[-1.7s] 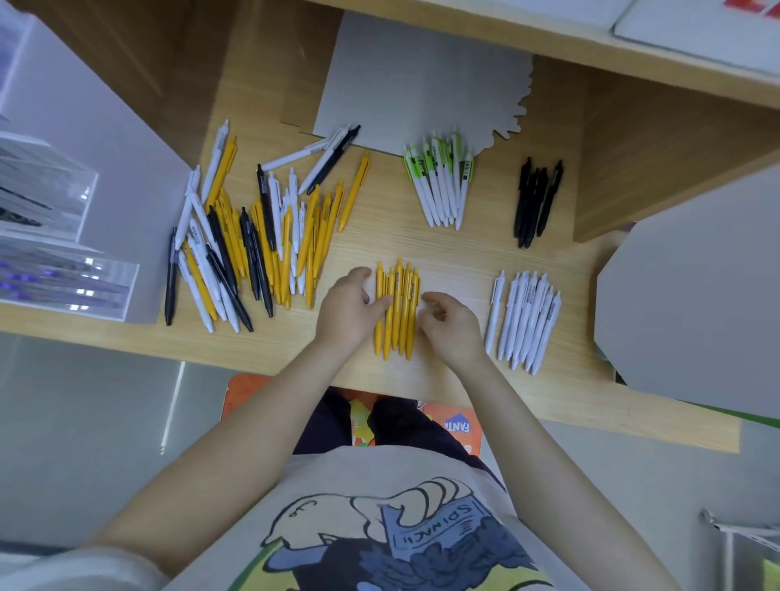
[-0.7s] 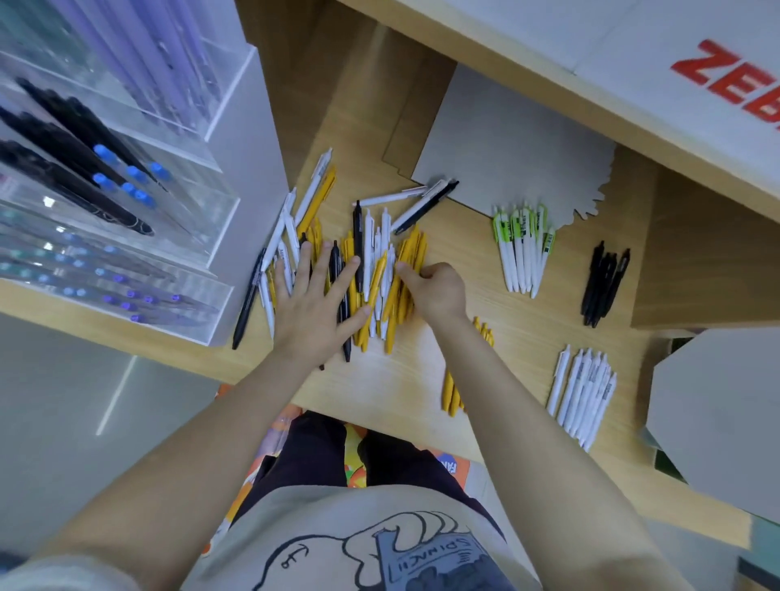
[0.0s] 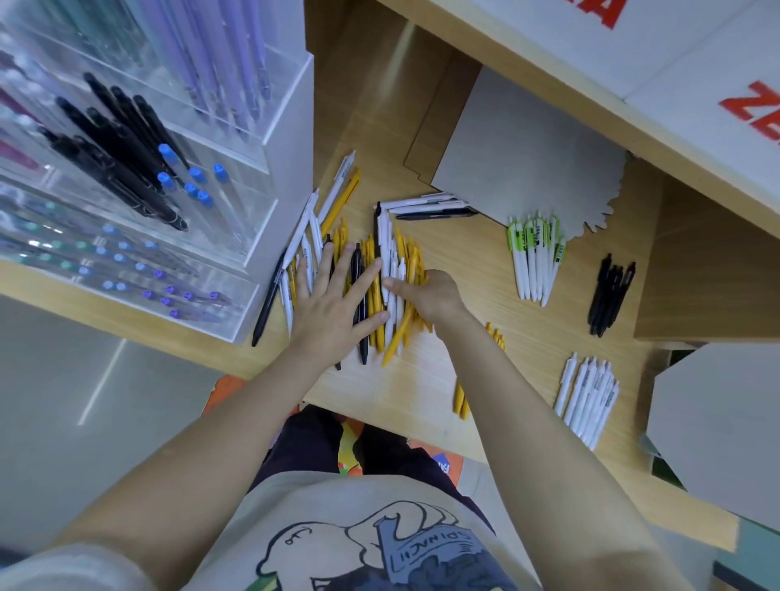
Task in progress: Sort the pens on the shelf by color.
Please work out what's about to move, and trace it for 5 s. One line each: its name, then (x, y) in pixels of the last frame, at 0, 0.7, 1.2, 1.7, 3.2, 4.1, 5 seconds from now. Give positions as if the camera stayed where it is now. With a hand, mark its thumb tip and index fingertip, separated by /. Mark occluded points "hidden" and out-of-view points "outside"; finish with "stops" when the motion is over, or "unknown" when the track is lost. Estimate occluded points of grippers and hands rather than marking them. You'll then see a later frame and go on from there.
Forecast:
bunch of yellow pens: (407, 299) (458, 300) (536, 323) (534, 381) (501, 378) stops
white pen: hidden (447, 290) (467, 336) (428, 350) (492, 375) (606, 415) (604, 416)
pair of yellow pens: hidden (442, 336) (480, 353) (437, 338) (502, 366) (568, 377) (472, 366)
left hand: (386, 309)/(373, 257) (472, 354)/(458, 288) (477, 370)/(467, 366) (460, 348)/(451, 362) (514, 385)/(519, 389) (584, 395)/(584, 397) (490, 363)/(473, 343)
right hand: (383, 274)/(403, 290) (448, 276)/(446, 285) (532, 312)/(521, 314) (528, 375)/(522, 383) (531, 380)/(514, 379) (629, 416)/(613, 412) (513, 376)/(522, 392)

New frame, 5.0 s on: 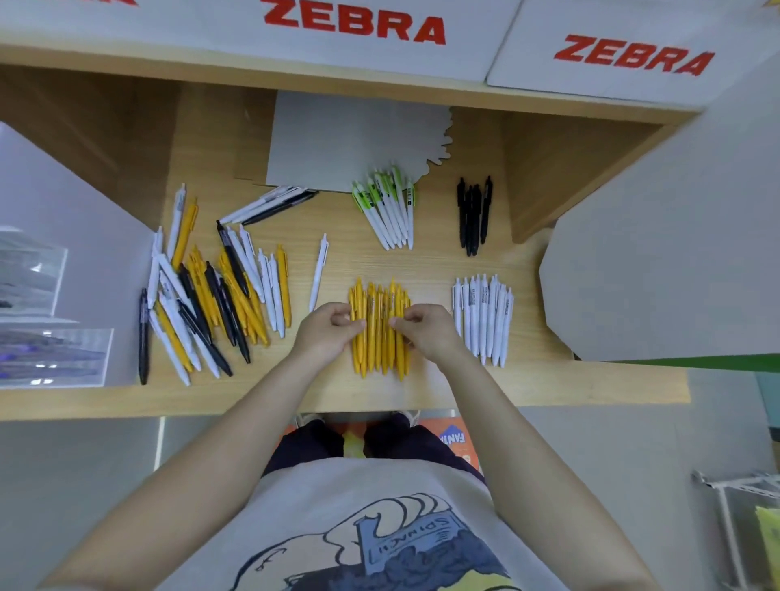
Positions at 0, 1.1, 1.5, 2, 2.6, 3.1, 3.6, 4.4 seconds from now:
bunch of yellow pens: (390, 329) (371, 325) stops
bunch of white pens: (262, 283) (262, 283) (255, 275) (248, 283) (270, 277) (280, 304) (324, 303) (339, 304)
yellow pen: (284, 286) (284, 286) (268, 278) (262, 273) (287, 271) (300, 295) (356, 301) (394, 288)
left hand: (364, 317)/(352, 306) (243, 304)/(211, 267) (237, 311)/(204, 272) (235, 309)/(206, 275) (225, 303)/(201, 270) (270, 270)/(286, 267) (309, 289)/(328, 285) (357, 305)/(360, 289)
right hand: (390, 320)/(401, 331) (314, 261)/(331, 270) (237, 272)/(275, 279) (220, 282)/(257, 287) (250, 284)/(265, 293) (272, 303)/(271, 317) (320, 289)/(321, 292) (374, 272)/(367, 287)

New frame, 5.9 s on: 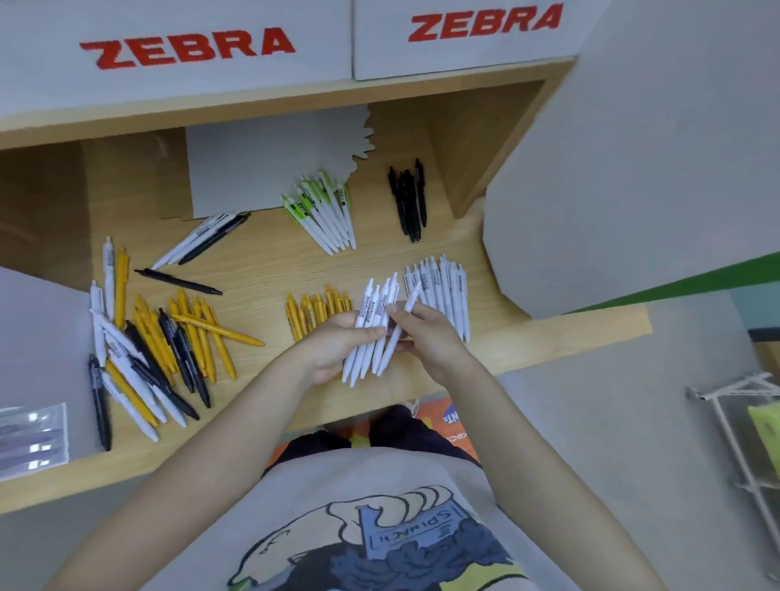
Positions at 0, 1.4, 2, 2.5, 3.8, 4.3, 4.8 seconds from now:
bunch of white pens: (375, 329) (439, 302) (432, 301) stops
small bunch of yellow pens: (210, 334) (210, 334) (210, 334) (210, 334) (196, 338) (197, 321) (212, 319)
pair of black pens: hidden hidden hidden hidden (183, 360) (185, 343) (189, 346)
left hand: (385, 331)/(396, 325) (428, 298)/(402, 281) (424, 297)/(398, 277) (244, 321)/(219, 302) (175, 377)/(142, 347) (171, 366)/(133, 324) (201, 347)/(212, 326)
right hand: (392, 307)/(379, 311) (463, 304)/(467, 299) (449, 300)/(455, 290) (321, 299)/(326, 288) (153, 352)/(168, 345) (153, 342)/(172, 336) (186, 330)/(196, 335)

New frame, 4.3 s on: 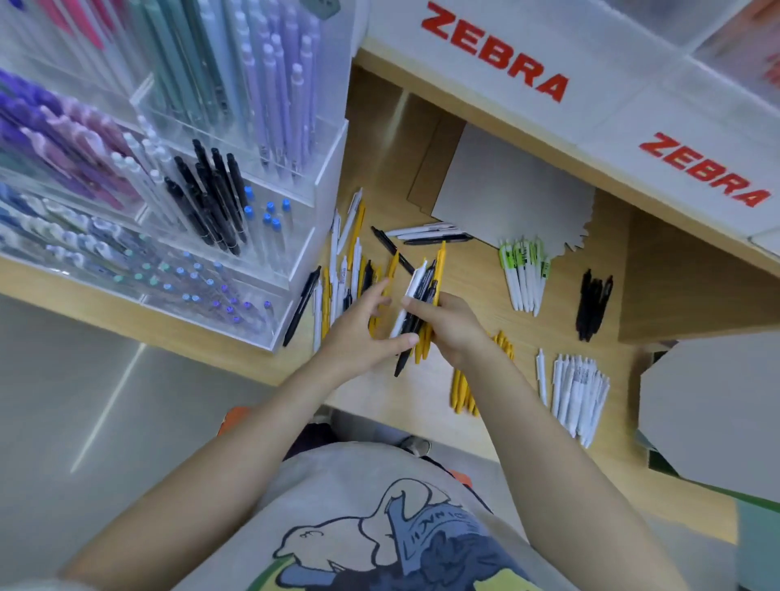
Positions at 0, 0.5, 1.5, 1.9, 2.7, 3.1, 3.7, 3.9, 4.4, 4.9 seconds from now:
small bunch of yellow pens: (429, 305) (467, 317) (496, 333) (529, 350) (503, 373) (503, 380) stops
pair of black pens: (416, 317) (433, 323) (443, 329) (442, 324) (436, 352) (450, 358) (454, 356) (447, 353) (491, 355) (554, 358)
white pen: (408, 300) (428, 317) (439, 322) (440, 316) (435, 348) (450, 353) (453, 349) (445, 347) (491, 350) (543, 354)
left hand: (415, 332)/(388, 276) (462, 336)/(465, 322) (479, 355)/(476, 331) (481, 345)/(479, 326) (477, 366)/(466, 356) (484, 366)/(483, 359) (484, 363)/(484, 358) (477, 361)/(476, 355) (523, 362)/(526, 360) (580, 361)/(578, 359)
right hand: (399, 301)/(402, 302) (458, 317)/(447, 321) (487, 337)/(479, 342) (523, 340)/(518, 341) (508, 368)/(513, 366) (505, 362)/(499, 362) (516, 373)/(526, 387) (511, 381)/(516, 383) (524, 368)/(518, 369) (581, 371)/(576, 377)

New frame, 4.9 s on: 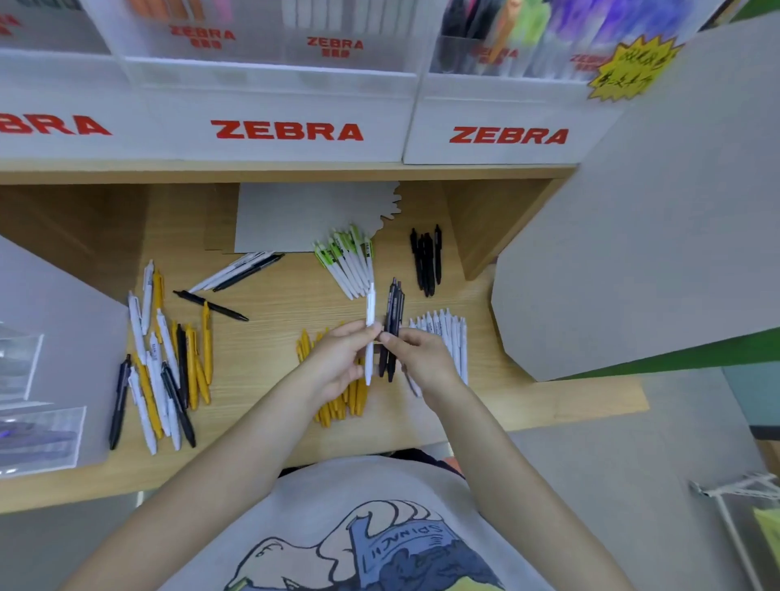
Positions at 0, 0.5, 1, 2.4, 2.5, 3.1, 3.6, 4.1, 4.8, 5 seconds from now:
pair of black pens: (391, 329) (439, 262) (447, 262) stops
white pen: (369, 333) (375, 325) (395, 322) (414, 355) (408, 342) stops
pair of white pens: (230, 271) (230, 271) (230, 271) (230, 271) (230, 271) (230, 271) (221, 285) (226, 295) (238, 319) (244, 327)
black pen: (249, 272) (249, 272) (249, 272) (249, 272) (249, 272) (249, 272) (239, 295) (232, 312) (252, 348) (247, 371)
left hand: (380, 327)/(387, 324) (389, 319)/(395, 314) (407, 316)/(397, 312) (418, 349)/(404, 330) (383, 344)/(377, 333) (195, 380)/(154, 350) (200, 373)/(154, 344) (200, 372)/(157, 345) (181, 347)/(174, 333) (234, 354)/(225, 332)
right hand: (385, 336)/(381, 344) (447, 282)/(439, 285) (454, 285)/(455, 268) (455, 350)/(462, 338) (435, 347)/(439, 336) (225, 321)/(235, 295) (214, 314)/(235, 277) (215, 323)/(236, 312) (216, 332)/(226, 337) (212, 340)/(230, 348)

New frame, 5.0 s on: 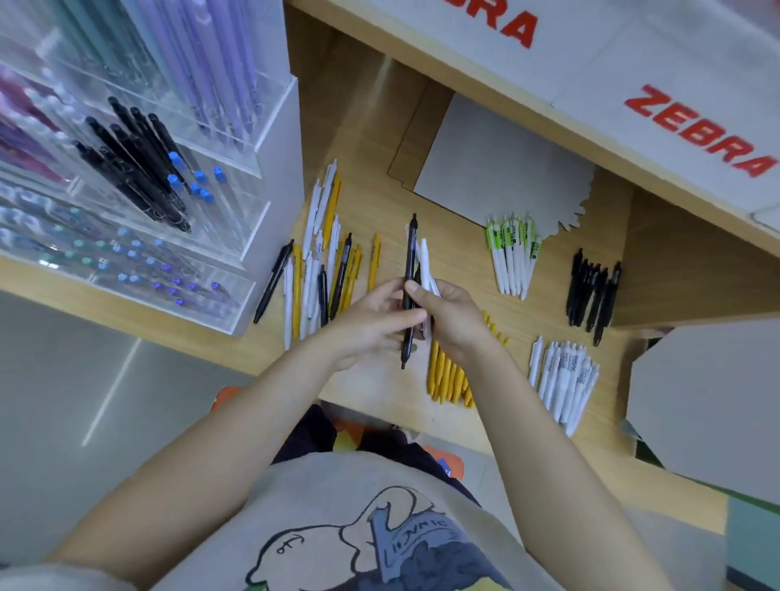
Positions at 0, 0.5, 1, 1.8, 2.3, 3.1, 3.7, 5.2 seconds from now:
pair of white pens: (425, 280) (464, 287) (480, 343) (579, 367) (593, 397) (618, 401) stops
black pen: (411, 262) (408, 286) (476, 255) (545, 332) (535, 348) (566, 354) (509, 323) (577, 292)
black pen: (407, 323) (396, 329) (457, 280) (527, 350) (513, 385) (542, 392) (551, 360) (593, 300)
left hand: (427, 309)/(422, 281) (414, 315)/(421, 311) (469, 278)/(469, 291) (545, 350)/(542, 364) (547, 360)/(542, 362) (575, 379)/(578, 378) (511, 348)/(514, 346) (589, 306)/(571, 279)
right hand: (403, 282)/(400, 293) (457, 297)/(446, 318) (496, 365)/(499, 381) (566, 364)/(558, 371) (581, 392)/(591, 403) (597, 389)/(596, 393) (603, 371)/(595, 369) (607, 315)/(611, 309)

